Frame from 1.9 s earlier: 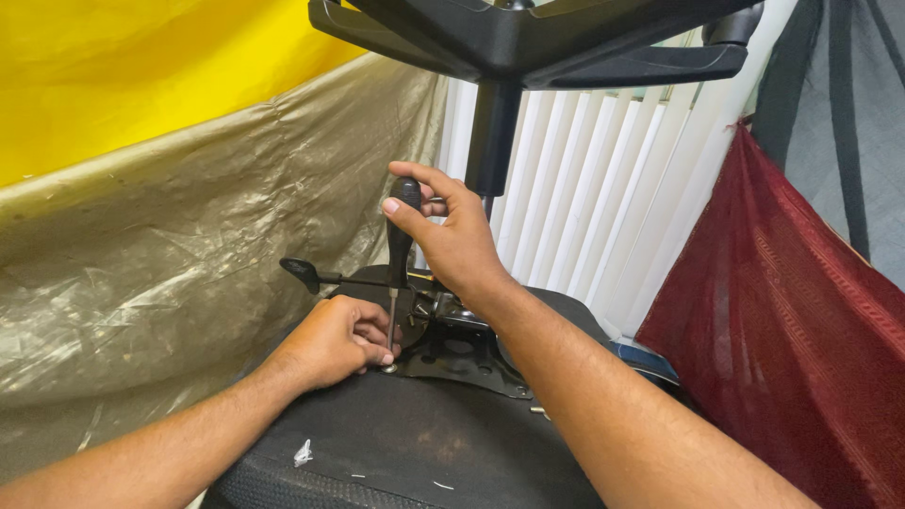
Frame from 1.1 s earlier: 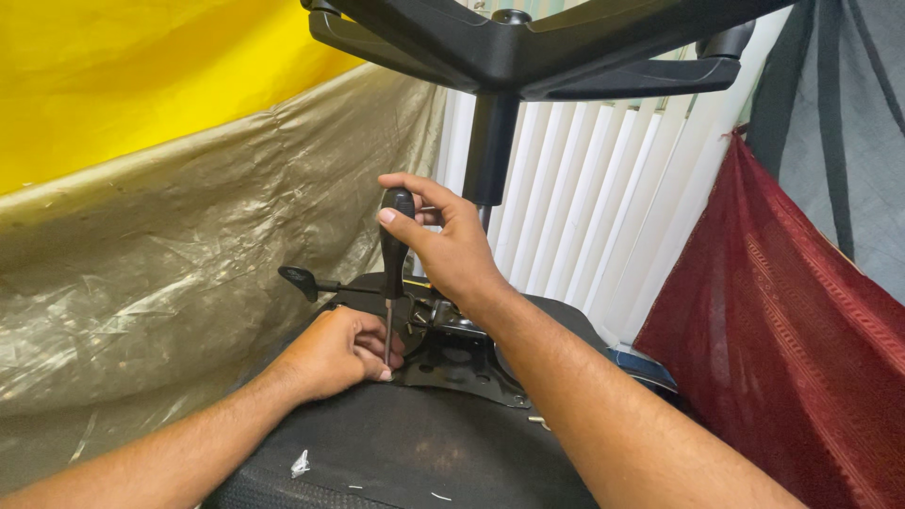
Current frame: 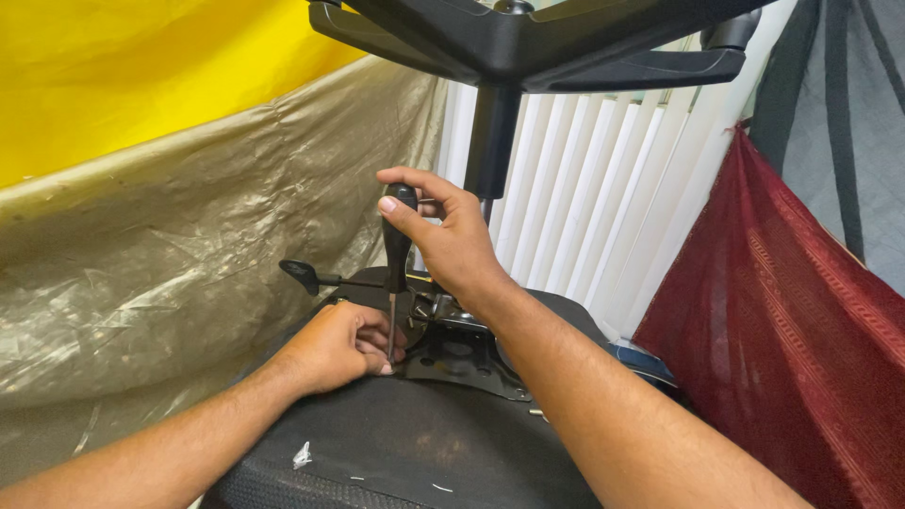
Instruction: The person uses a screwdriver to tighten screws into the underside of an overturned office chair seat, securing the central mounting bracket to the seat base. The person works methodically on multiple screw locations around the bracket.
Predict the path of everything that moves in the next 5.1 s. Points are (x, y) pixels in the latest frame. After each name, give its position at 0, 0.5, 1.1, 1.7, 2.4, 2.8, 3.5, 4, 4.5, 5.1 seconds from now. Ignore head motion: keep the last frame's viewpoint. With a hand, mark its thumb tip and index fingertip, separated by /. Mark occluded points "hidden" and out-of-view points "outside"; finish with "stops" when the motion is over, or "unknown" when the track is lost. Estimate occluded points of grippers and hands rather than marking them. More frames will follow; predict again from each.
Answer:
left hand: (383, 367)/(401, 347) (385, 360)/(399, 343) (385, 360)/(392, 344) (389, 343)/(393, 328) (388, 342)/(399, 325) (390, 347)/(395, 332) (388, 345)/(398, 328) (386, 346)/(394, 328) (387, 352)/(389, 337) (377, 351)/(402, 333)
right hand: (383, 207)/(378, 179) (405, 198)/(384, 171) (390, 211)/(394, 172) (385, 206)/(391, 179) (400, 201)/(391, 164) (392, 198)/(391, 171) (396, 205)/(397, 178) (405, 199)/(395, 167) (386, 206)/(386, 172) (397, 200)/(386, 176)

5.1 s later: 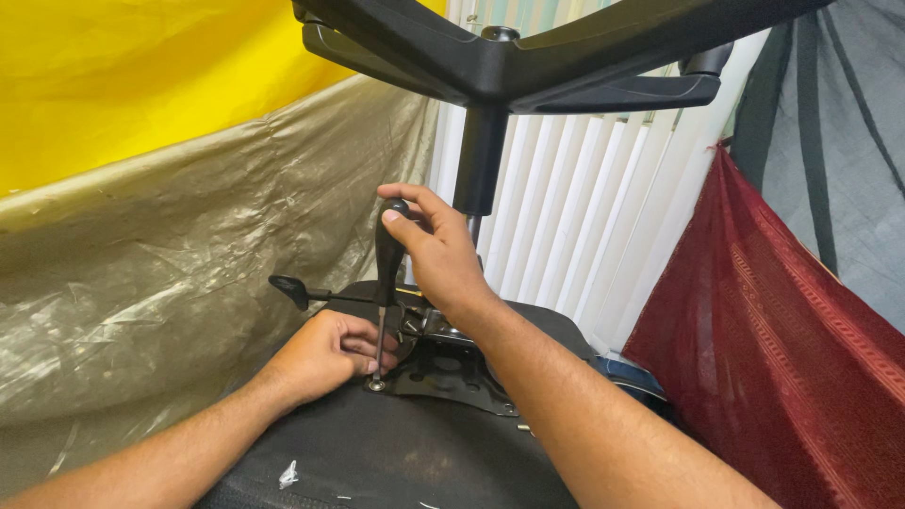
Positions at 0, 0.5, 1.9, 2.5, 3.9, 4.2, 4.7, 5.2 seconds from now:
left hand: (369, 367)/(393, 348) (375, 368)/(387, 350) (374, 357)/(391, 344) (372, 346)/(390, 333) (384, 357)/(386, 346) (381, 345)/(393, 327) (388, 352)/(385, 340) (381, 343)/(396, 333)
right hand: (388, 217)/(377, 194) (376, 226)/(377, 188) (377, 221)/(382, 185) (383, 216)/(380, 183) (381, 210)/(377, 180) (400, 208)/(384, 191) (431, 206)/(403, 202) (427, 202)/(376, 212)

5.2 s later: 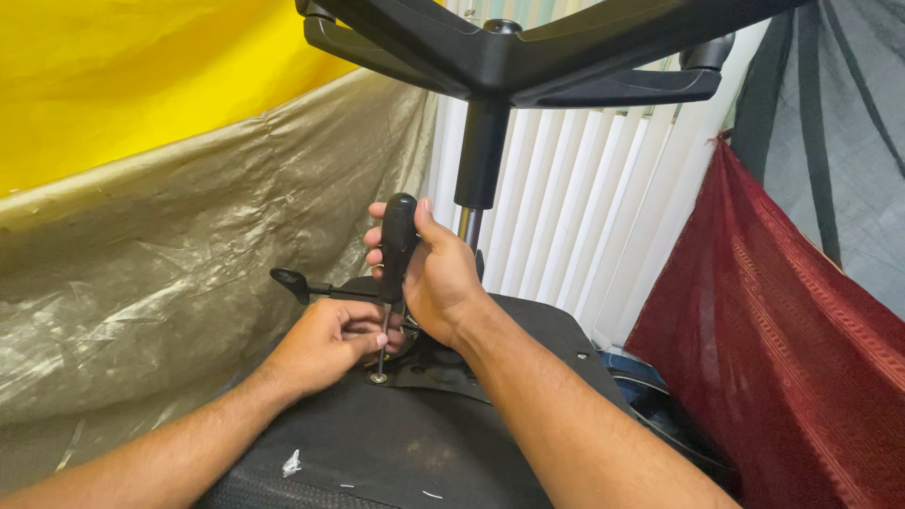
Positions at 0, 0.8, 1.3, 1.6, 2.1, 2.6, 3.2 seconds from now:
right hand: (426, 197)/(375, 208) (402, 211)/(375, 221) (373, 235)/(372, 238) (380, 233)/(372, 233) (400, 238)/(377, 249) (393, 264)/(378, 257) (387, 283)/(375, 275)

